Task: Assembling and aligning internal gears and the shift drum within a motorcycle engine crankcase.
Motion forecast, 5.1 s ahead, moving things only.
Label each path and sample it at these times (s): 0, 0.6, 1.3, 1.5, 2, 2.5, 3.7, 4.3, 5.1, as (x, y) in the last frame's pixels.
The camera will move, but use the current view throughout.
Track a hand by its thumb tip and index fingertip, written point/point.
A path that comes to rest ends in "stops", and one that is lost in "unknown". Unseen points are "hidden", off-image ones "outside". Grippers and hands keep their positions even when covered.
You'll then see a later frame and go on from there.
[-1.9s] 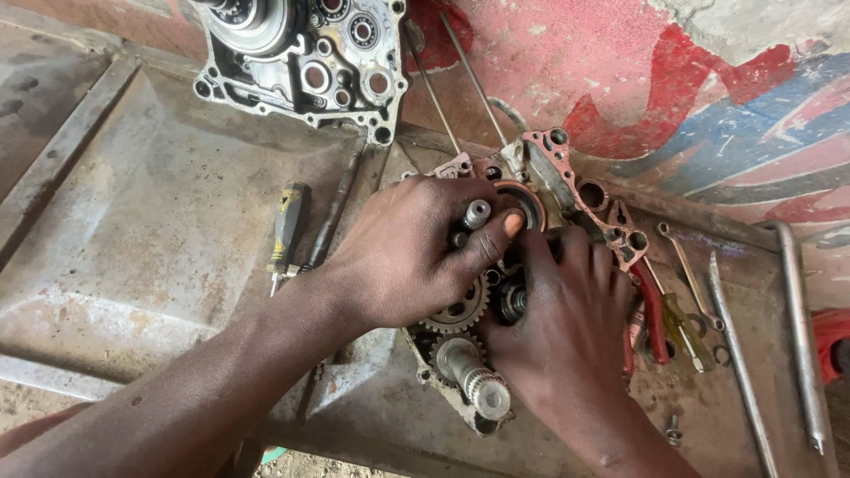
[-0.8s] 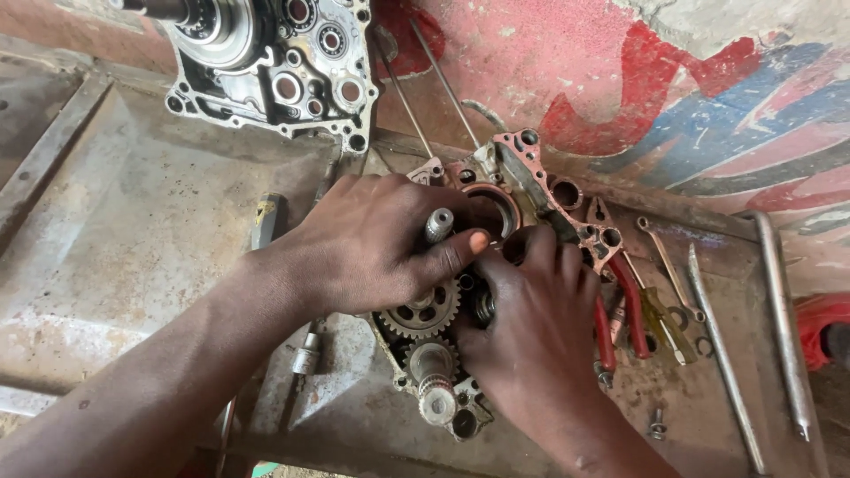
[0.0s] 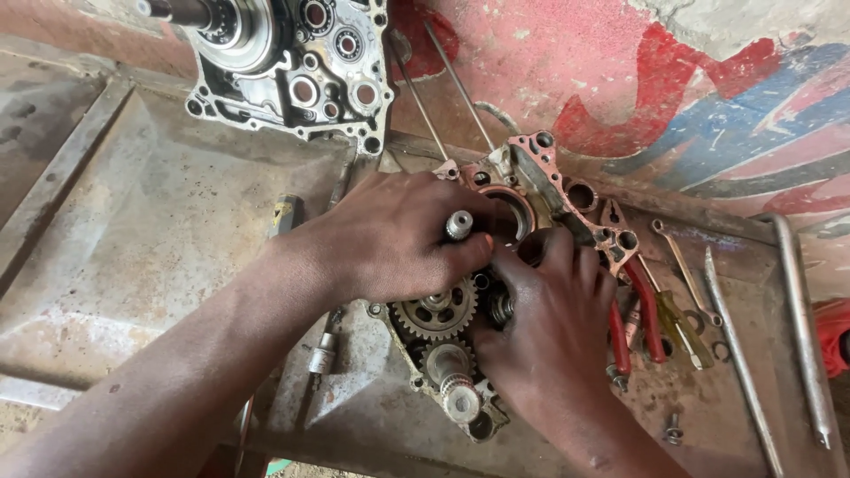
left hand: (491, 244)/(514, 218) (489, 245)/(497, 223) (494, 242)/(498, 233) (495, 241)/(500, 228) (491, 246)/(478, 243) (476, 258)/(453, 255) (469, 256)/(452, 252) (471, 256)/(460, 249) (475, 249)/(474, 238)
right hand: (484, 331)/(484, 241) (501, 346)/(500, 293) (502, 338)/(499, 292) (504, 333)/(487, 298) (503, 336)/(512, 283) (490, 323)/(479, 272) (491, 308)/(496, 285) (488, 311)/(475, 265) (487, 301)/(482, 253)

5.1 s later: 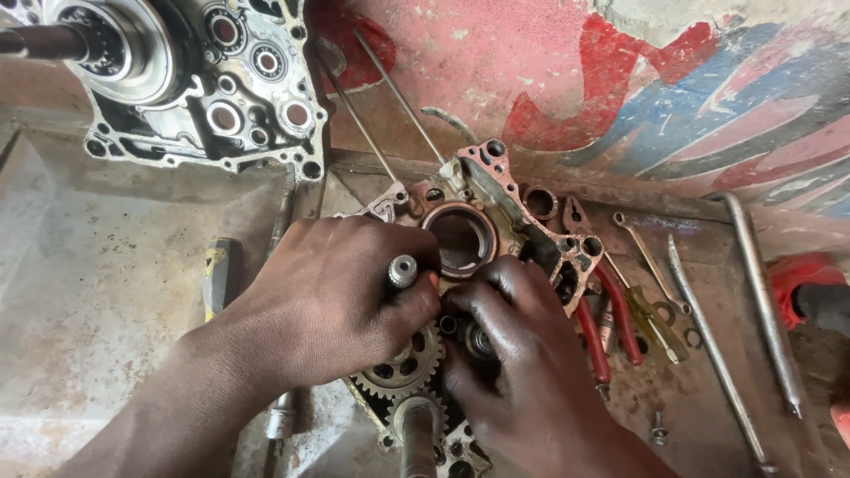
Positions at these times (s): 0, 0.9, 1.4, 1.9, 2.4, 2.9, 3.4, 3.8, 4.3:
left hand: (430, 289)/(429, 271) (431, 294)/(433, 269) (431, 293)/(437, 268) (433, 295)/(433, 274) (420, 308)/(444, 309) (429, 304)/(443, 305) (431, 299)/(446, 303) (429, 294)/(444, 296) (433, 295)/(439, 290)
right hand: (450, 346)/(437, 293) (462, 361)/(448, 310) (462, 359)/(446, 310) (475, 381)/(474, 314) (463, 376)/(485, 311) (469, 380)/(467, 313) (469, 383)/(467, 314) (473, 378)/(454, 314) (452, 376)/(450, 305)

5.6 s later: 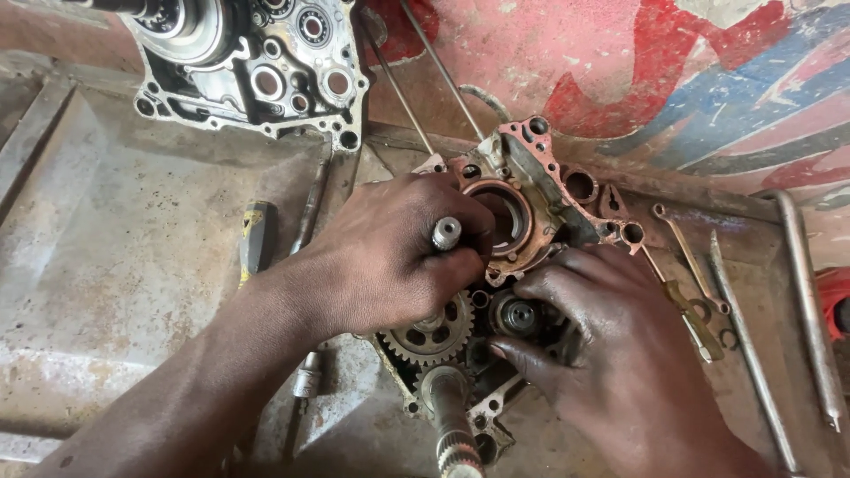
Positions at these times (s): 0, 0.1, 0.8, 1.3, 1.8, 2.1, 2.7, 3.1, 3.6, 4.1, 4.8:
left hand: (465, 267)/(479, 264) (468, 263)/(483, 261) (473, 258)/(489, 249) (467, 263)/(481, 261) (465, 265)/(483, 259) (466, 263)/(485, 259) (470, 264)/(485, 260) (474, 279)/(481, 265) (488, 286)/(500, 270) (483, 280)/(498, 262) (480, 283)/(484, 267)
right hand: (495, 346)/(513, 304) (492, 347)/(503, 302) (494, 349)/(489, 287) (491, 347)/(489, 290) (493, 339)/(483, 312) (495, 352)/(489, 286) (490, 337)/(483, 293) (489, 350)/(501, 293) (483, 338)/(501, 286) (484, 339)/(509, 287) (488, 344)/(504, 298)

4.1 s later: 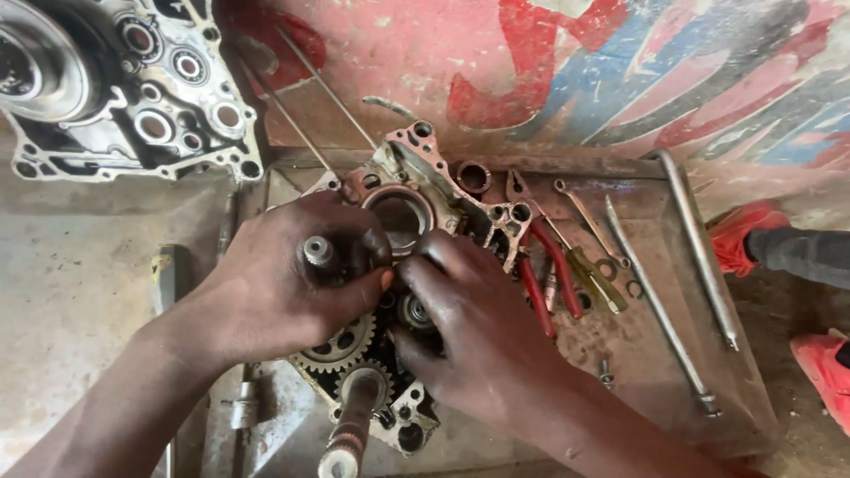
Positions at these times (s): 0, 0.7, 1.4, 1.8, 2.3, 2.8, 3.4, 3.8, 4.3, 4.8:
left hand: (370, 283)/(386, 264) (370, 286)/(373, 271) (356, 289)/(370, 275) (354, 284)/(375, 249) (356, 286)/(370, 258) stops
right hand: (393, 337)/(408, 284) (394, 341)/(402, 295) (395, 342)/(408, 297) (394, 341)/(400, 293) (398, 341)/(400, 290) (398, 338)/(401, 294) (388, 334)/(382, 290) (388, 333)/(394, 282) (389, 331)/(387, 295) (391, 348)/(394, 292)

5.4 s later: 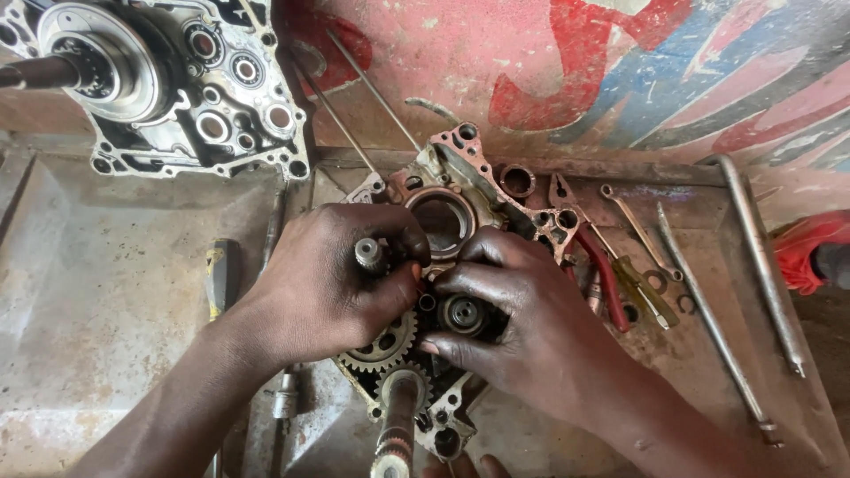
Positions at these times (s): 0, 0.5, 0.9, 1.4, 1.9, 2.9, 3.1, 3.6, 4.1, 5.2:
right hand: (420, 347)/(426, 289) (429, 304)/(436, 300) (428, 346)/(451, 300) (436, 339)/(435, 299) (438, 338)/(440, 300) (444, 339)/(428, 294) (440, 338)/(428, 294) stops

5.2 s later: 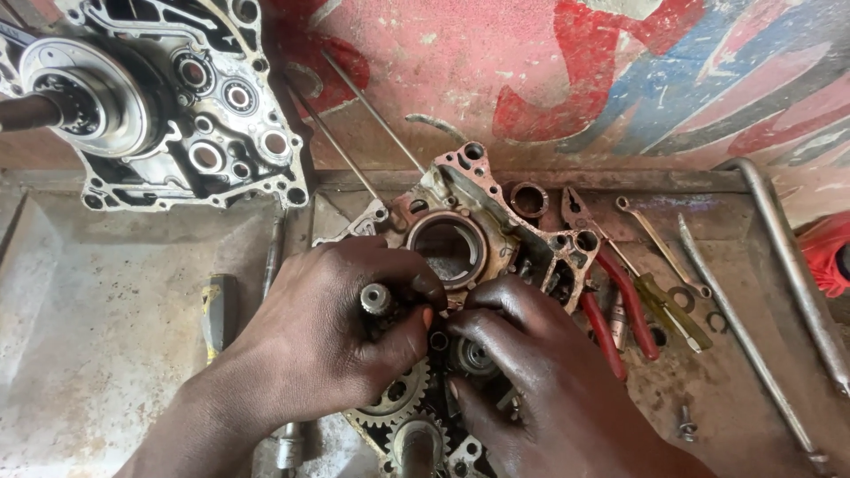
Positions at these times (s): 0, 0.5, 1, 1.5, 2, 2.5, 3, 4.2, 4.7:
short steel shift fork pin: hidden hidden hidden hidden hidden (376, 220) (479, 307) (451, 338) (445, 347)
left hand: (418, 323)/(429, 302) (416, 322)/(433, 302) (413, 323)/(432, 305) (418, 316)/(437, 284) (335, 256)/(339, 214) (369, 244)/(408, 225) (485, 338)/(500, 296) (424, 318)/(420, 325) (428, 307)/(438, 313)
right hand: (449, 381)/(440, 327) (452, 381)/(439, 326) (452, 384)/(440, 326) (451, 384)/(442, 319) (446, 389)/(448, 327) (470, 353)/(459, 297) (477, 324)/(469, 310) (432, 362)/(422, 328) (423, 376)/(412, 315)

